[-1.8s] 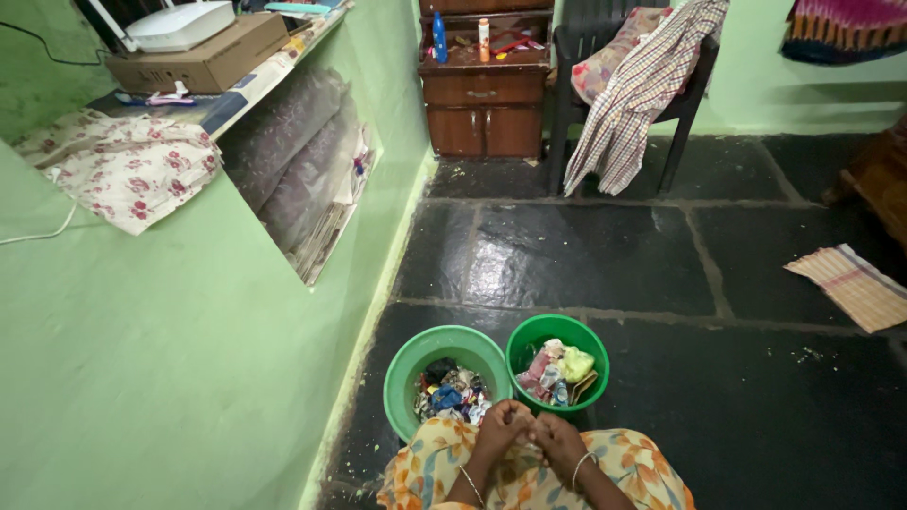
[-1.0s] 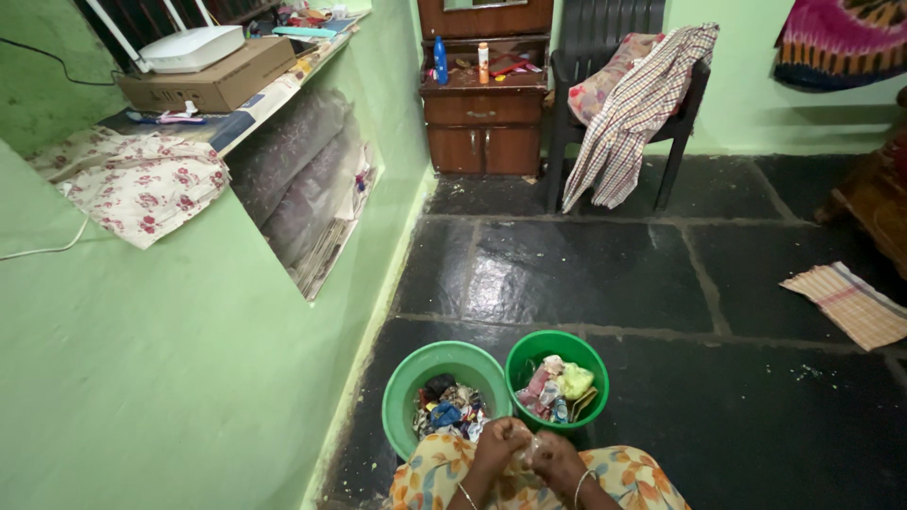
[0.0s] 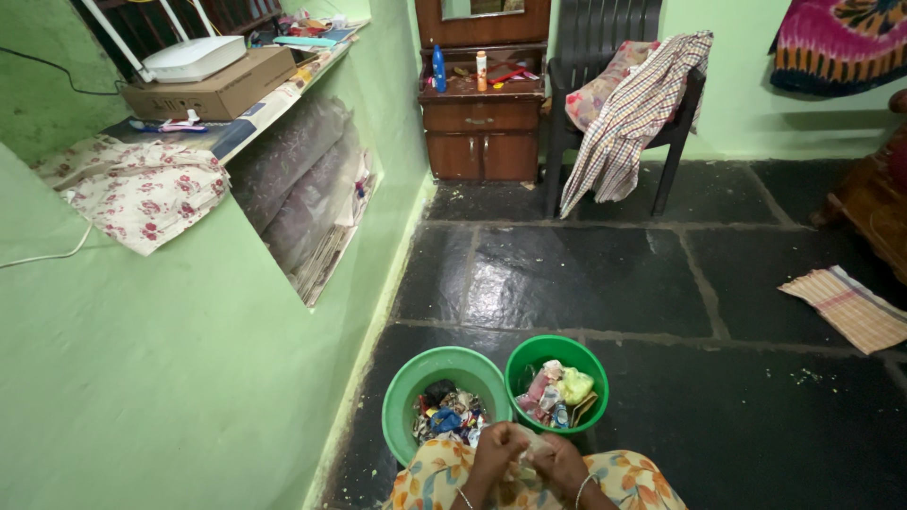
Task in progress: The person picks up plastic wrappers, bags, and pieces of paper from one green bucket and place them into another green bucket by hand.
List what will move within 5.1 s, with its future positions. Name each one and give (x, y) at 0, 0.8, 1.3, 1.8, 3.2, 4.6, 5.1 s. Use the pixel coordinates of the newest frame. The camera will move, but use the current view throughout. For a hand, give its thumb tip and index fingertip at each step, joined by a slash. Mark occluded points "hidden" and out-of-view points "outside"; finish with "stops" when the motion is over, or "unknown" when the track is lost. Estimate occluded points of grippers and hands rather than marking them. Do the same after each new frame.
right hand: (525, 453)/(523, 445) (532, 444)/(527, 435) (533, 444)/(525, 438) (532, 441)/(527, 440) (540, 436)/(536, 442) (531, 444)/(529, 441) (547, 431)/(541, 431)

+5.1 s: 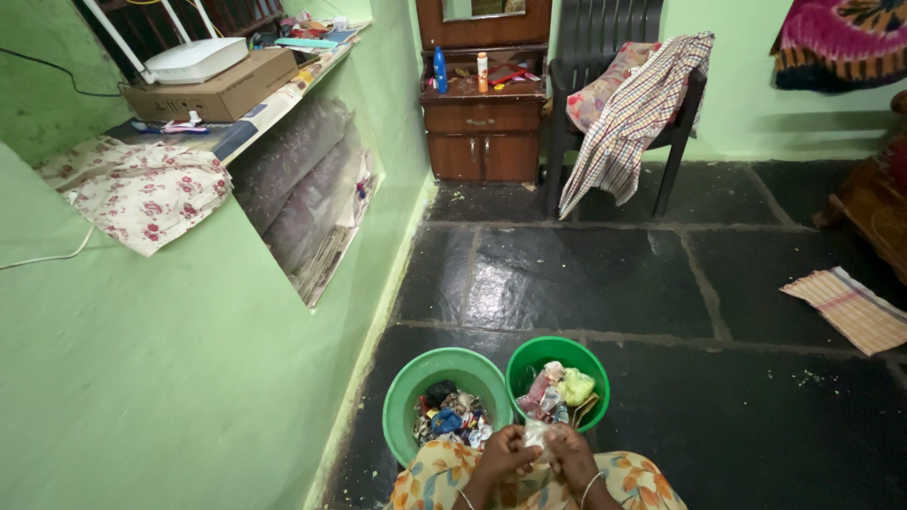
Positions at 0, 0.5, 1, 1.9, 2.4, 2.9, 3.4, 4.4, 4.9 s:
left hand: (539, 449)/(532, 438) (538, 450)/(539, 440) (541, 452)/(544, 442) (535, 440)/(532, 433) (534, 441)/(531, 434) (530, 435)/(525, 424) (525, 428)/(529, 434) (531, 437)/(525, 415) (529, 450)/(535, 432)
right hand: (547, 432)/(541, 432) (547, 431)/(542, 441) (549, 428)/(540, 438) (545, 431)/(537, 436) (543, 433)/(537, 436) (539, 444)/(542, 424) (535, 445)/(536, 441) (550, 431)/(546, 438) (555, 429)/(542, 427)

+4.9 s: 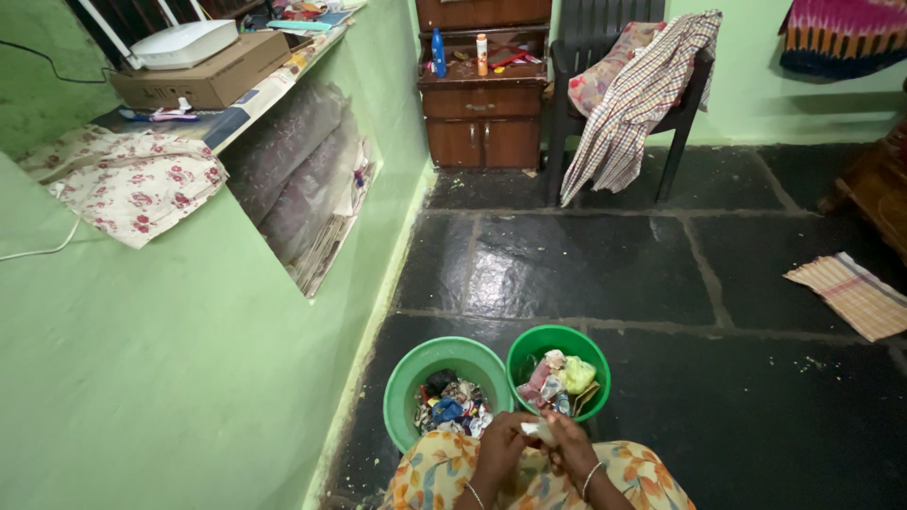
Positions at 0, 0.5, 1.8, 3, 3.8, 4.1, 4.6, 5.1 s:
right hand: (553, 418)/(540, 415) (536, 433)/(536, 414) (534, 437)/(536, 421) (531, 445)/(529, 427) (537, 433)/(536, 420) (534, 437)/(535, 422) (537, 428)/(533, 424) (541, 426)/(542, 436)

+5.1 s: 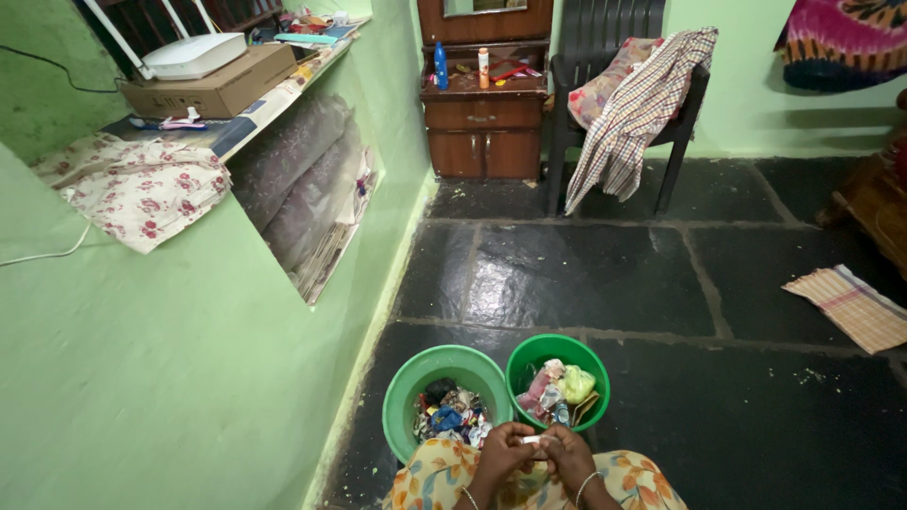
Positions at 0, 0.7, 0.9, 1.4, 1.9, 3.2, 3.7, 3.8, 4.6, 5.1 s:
right hand: (542, 436)/(543, 446) (542, 438)/(540, 426) (543, 437)/(541, 429) (540, 443)/(538, 429) (537, 444)/(534, 430) (537, 440)/(533, 428) (536, 441)/(536, 445) (536, 441)/(536, 444) (534, 450)/(533, 426) (533, 447)/(533, 437)

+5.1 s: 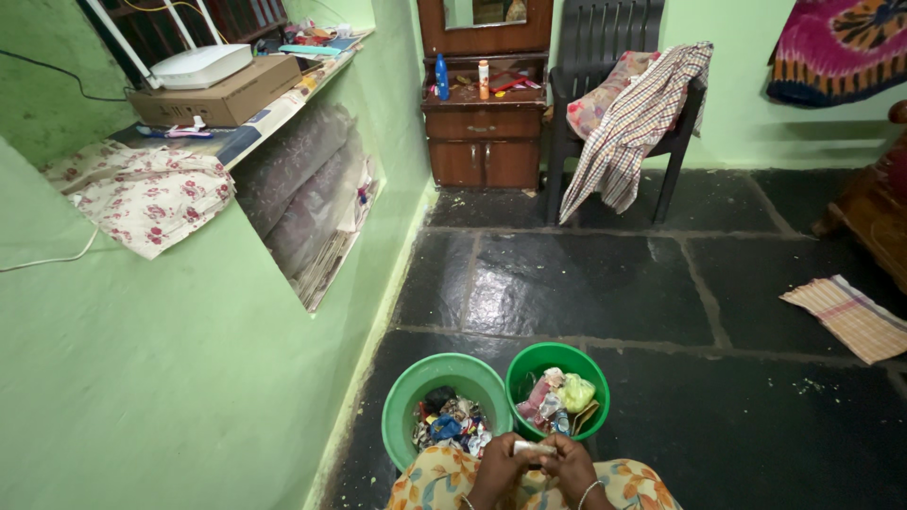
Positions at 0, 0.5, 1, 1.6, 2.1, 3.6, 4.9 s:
clear plastic bag: (533, 449) (533, 445) (537, 451) (597, 408) (576, 402) (539, 392) (539, 392)
left hand: (536, 452)/(529, 452) (536, 446)/(531, 444) (542, 463)/(531, 438) (527, 438)/(514, 422) (525, 440)/(516, 430) (561, 415)/(557, 408) (552, 415)/(556, 417)
right hand: (534, 454)/(534, 444) (534, 451)/(534, 438) (540, 466)/(542, 432) (594, 417)/(606, 398) (568, 415)/(592, 376) (496, 466)/(485, 450) (466, 484)/(455, 482)

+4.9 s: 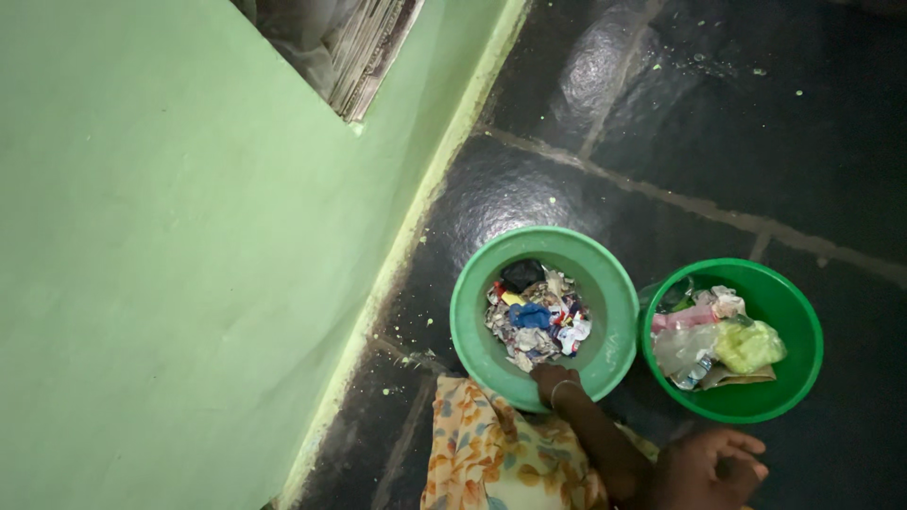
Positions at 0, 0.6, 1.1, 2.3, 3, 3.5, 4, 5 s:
crumpled printed paper scrap: (531, 350) (612, 361) (727, 405) (711, 407) (711, 400) (706, 407) (693, 411) (723, 437)
left hand: (749, 462)/(749, 455) (717, 397)/(718, 378) (728, 433)/(723, 392) (712, 420)/(701, 388) (679, 390)/(670, 369) (687, 403)/(690, 386) (684, 399)/(681, 376) (711, 427)/(709, 388)
right hand: (546, 389)/(533, 378) (668, 380)/(634, 367) (731, 425)/(725, 398) (734, 405)/(736, 394) (739, 406)/(747, 388) (702, 411)/(712, 399) (688, 413)/(701, 394) (732, 405)/(728, 384)

